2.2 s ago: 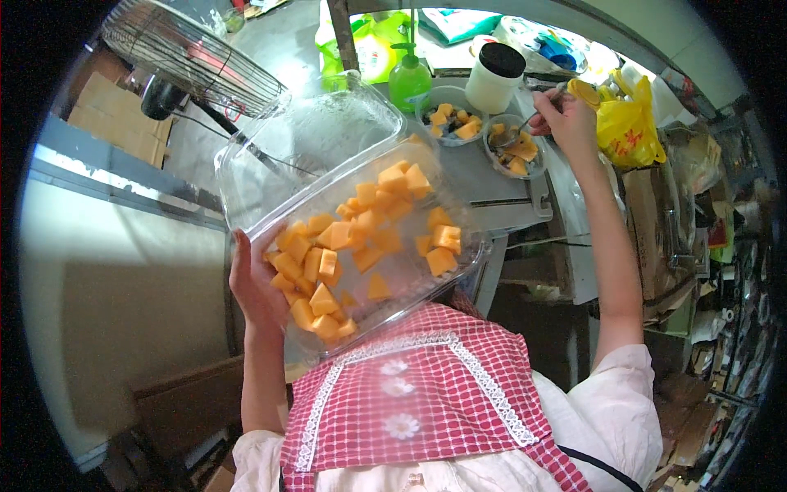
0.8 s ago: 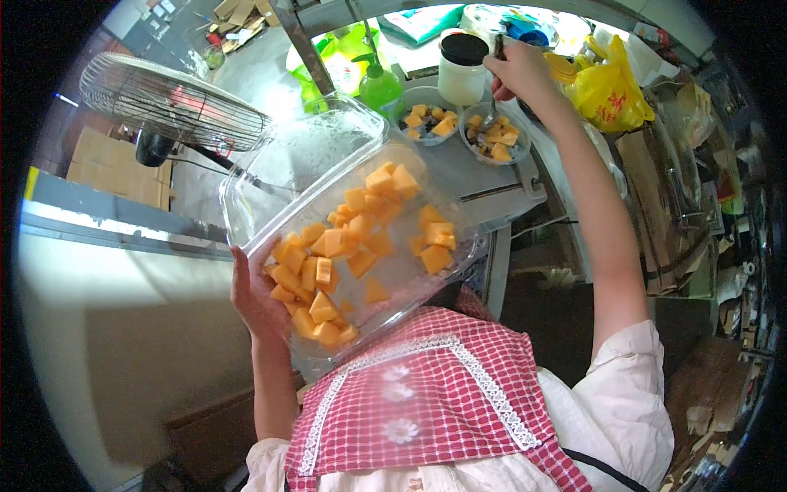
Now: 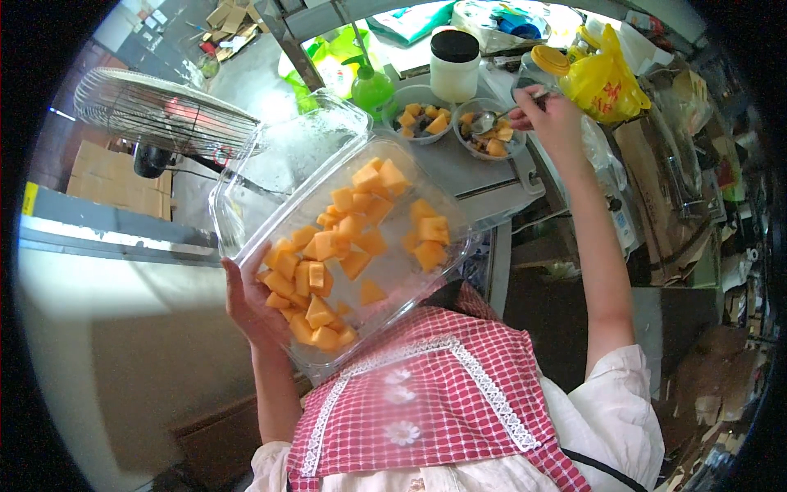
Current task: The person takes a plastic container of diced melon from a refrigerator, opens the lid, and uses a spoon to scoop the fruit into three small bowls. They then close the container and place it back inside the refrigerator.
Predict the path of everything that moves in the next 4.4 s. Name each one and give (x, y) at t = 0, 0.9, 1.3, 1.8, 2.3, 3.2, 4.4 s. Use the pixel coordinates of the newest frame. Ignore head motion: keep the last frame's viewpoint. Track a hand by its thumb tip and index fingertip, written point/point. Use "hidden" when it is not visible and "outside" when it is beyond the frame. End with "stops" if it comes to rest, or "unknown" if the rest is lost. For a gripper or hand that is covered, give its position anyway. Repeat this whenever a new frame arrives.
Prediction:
clear plastic clamshell container of diced melon: (349, 252) (345, 259) (345, 256) (345, 258) (346, 254) (347, 248) (278, 390)
metal serving spoon: (507, 113) (492, 108) (477, 94) (514, 99) (516, 127) (526, 138) hidden
black pedestal fan with wire cage: (166, 123) (166, 123) (166, 123) (166, 123) (166, 123) (166, 123) (186, 93)
left hand: (222, 262)/(271, 244) (219, 275)/(267, 255) (222, 271)/(267, 251) (221, 277)/(266, 258) (219, 273)/(263, 253) (222, 268)/(261, 251) (260, 470)/(262, 436)
right hand: (518, 91)/(516, 100) (501, 94)/(504, 94) (465, 101)/(480, 107) (529, 84)/(529, 87) (534, 135)/(529, 128) (555, 144)/(545, 139) (179, 158)/(198, 161)

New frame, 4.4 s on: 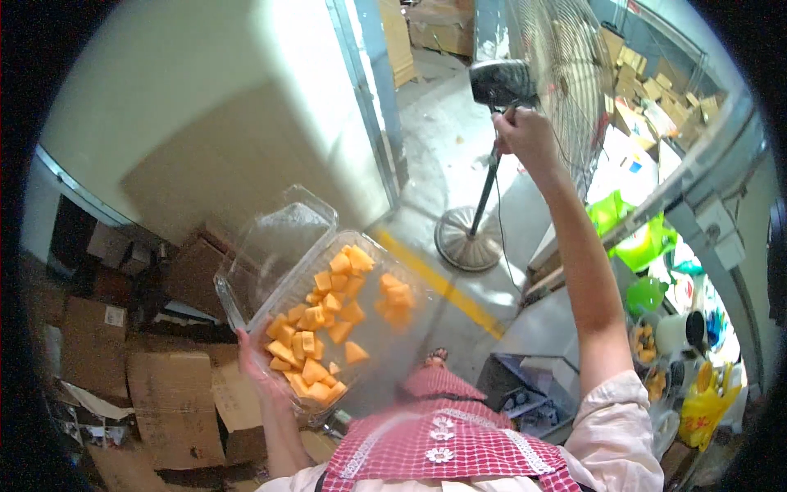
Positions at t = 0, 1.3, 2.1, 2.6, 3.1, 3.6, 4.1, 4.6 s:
clear plastic clamshell container of diced melon: (330, 317) (553, 428) (597, 439) (590, 432) (572, 420) (552, 406) (551, 415) (544, 417)
metal serving spoon: hidden (564, 490) outside (622, 488) (606, 488) (588, 450) (584, 446) (585, 459)
black pedestal fan with wire cage: (547, 89) hidden hidden hidden hidden (540, 206) stops
left hand: (235, 330)/(271, 319) (510, 383)/(528, 372) (587, 407)/(586, 393) (572, 398)/(573, 382) unknown
right hand: (494, 116)/(499, 136) outside outside outside outside (611, 453)/(606, 448) (634, 431)/(619, 431) (624, 462)/(617, 458)

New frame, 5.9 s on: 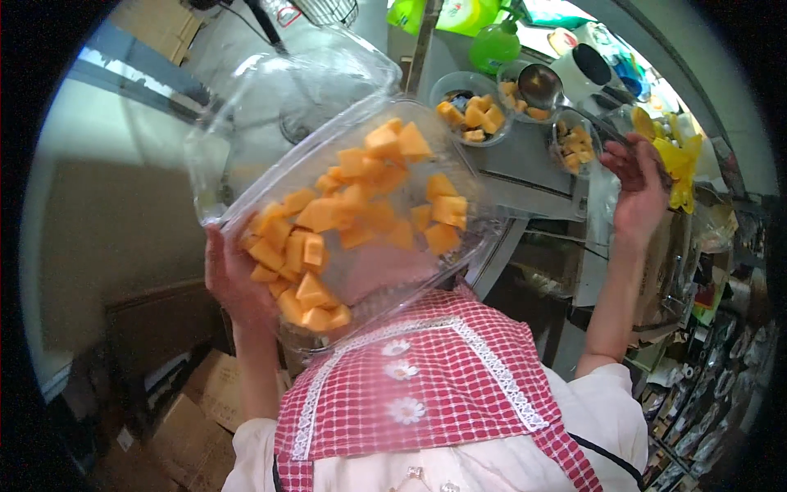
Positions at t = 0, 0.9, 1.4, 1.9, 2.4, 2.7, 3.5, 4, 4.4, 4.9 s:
clear plastic clamshell container of diced melon: (354, 224) (352, 211) (346, 216) (351, 215) (369, 209) (371, 195) (303, 199) (342, 218) (319, 229) (311, 248)
metal serving spoon: (584, 116) (334, 289) (308, 270) (399, 249) (503, 225) (487, 270) (576, 148) stops
left hand: (209, 238)/(245, 206) (222, 188)/(286, 164) (222, 188)/(282, 165) (222, 190)/(291, 162) (223, 204)/(287, 174) (235, 210)/(289, 172) (193, 271)/(216, 221) (209, 248)/(234, 192) (210, 223)/(246, 180) (201, 228)/(249, 179)
right hand: (644, 147)/(635, 136) (433, 314)/(414, 299) (413, 300)/(382, 283) (508, 312)/(496, 285) (570, 293)/(570, 266) (535, 313)/(526, 299) (588, 181)/(588, 167) (546, 220)/(548, 207) (462, 204)/(416, 168) (422, 251)/(376, 205)

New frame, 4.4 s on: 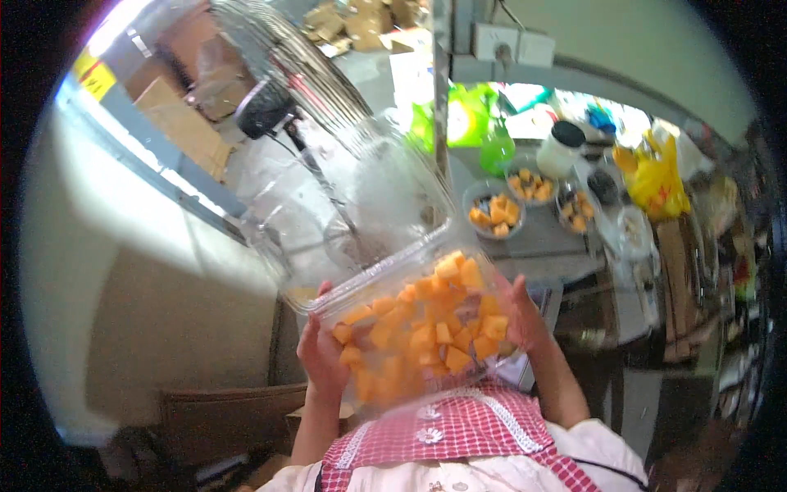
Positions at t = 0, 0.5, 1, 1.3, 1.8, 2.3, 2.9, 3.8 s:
clear plastic clamshell container of diced melon: (412, 322) (404, 343) (454, 372) (484, 385) (476, 357) (460, 355) (515, 313) (494, 339)
left hand: (310, 316)/(335, 287) (295, 323)/(330, 292) (334, 314)/(387, 313) (384, 387)/(398, 359) (409, 404)/(406, 362) (380, 390)/(391, 349) (442, 351)/(443, 308) (400, 345)/(414, 308)
right hand: (522, 277)/(477, 267) (503, 320)/(452, 302) (542, 344)/(499, 333) (565, 366)/(531, 341) (584, 312)/(538, 301) (565, 318)/(543, 295) (568, 339)/(554, 341) (611, 319)/(573, 307)

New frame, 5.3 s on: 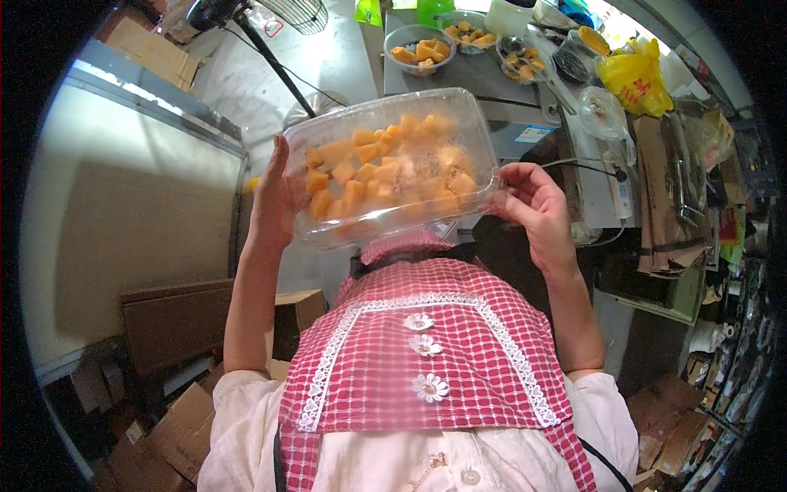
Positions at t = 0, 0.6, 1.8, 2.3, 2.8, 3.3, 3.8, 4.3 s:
clear plastic clamshell container of diced melon: (389, 167) (381, 162) (383, 197) (395, 177) (411, 135) (429, 145) (427, 143) (428, 139)
left hand: (277, 138)/(314, 140) (281, 151)/(299, 142) (304, 167)/(312, 158) (306, 161)/(319, 150) (336, 119)/(340, 107) (323, 156)/(348, 155) (359, 197)/(354, 192) (359, 190)/(360, 183)
right hand: (500, 193)/(504, 170) (503, 180)/(496, 162) (485, 228)/(473, 202) (494, 214)/(492, 183) (500, 171)/(504, 158) (520, 177)/(523, 166) (521, 176)/(523, 165) (514, 173)/(516, 164)

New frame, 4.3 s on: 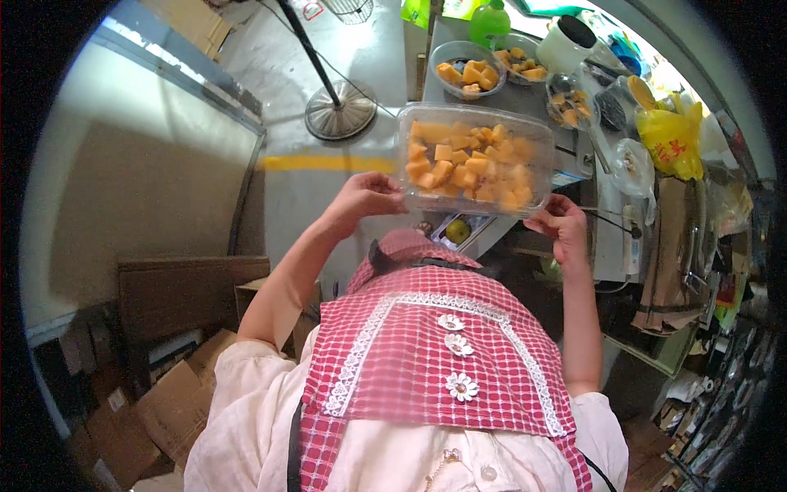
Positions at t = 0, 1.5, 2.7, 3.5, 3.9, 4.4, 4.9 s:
clear plastic clamshell container of diced melon: (473, 160) (454, 249) (471, 192) (467, 200) (456, 201) (448, 212) (428, 241)
clear water bottle with red and white label: hidden hidden (504, 131) (487, 178) (467, 220) (503, 250) (513, 162)
left hand: (400, 196)/(399, 188) (418, 277)/(416, 253) (470, 211)/(453, 193) (459, 221)/(451, 206) (444, 224)/(441, 213) (424, 234)/(425, 219) (404, 263)/(403, 250)
right hand: (544, 208)/(547, 200) (518, 279)/(518, 263) (506, 137)/(501, 118) (487, 186)/(492, 190) (471, 240)/(483, 220) (503, 264)/(501, 261) (512, 167)/(511, 169)

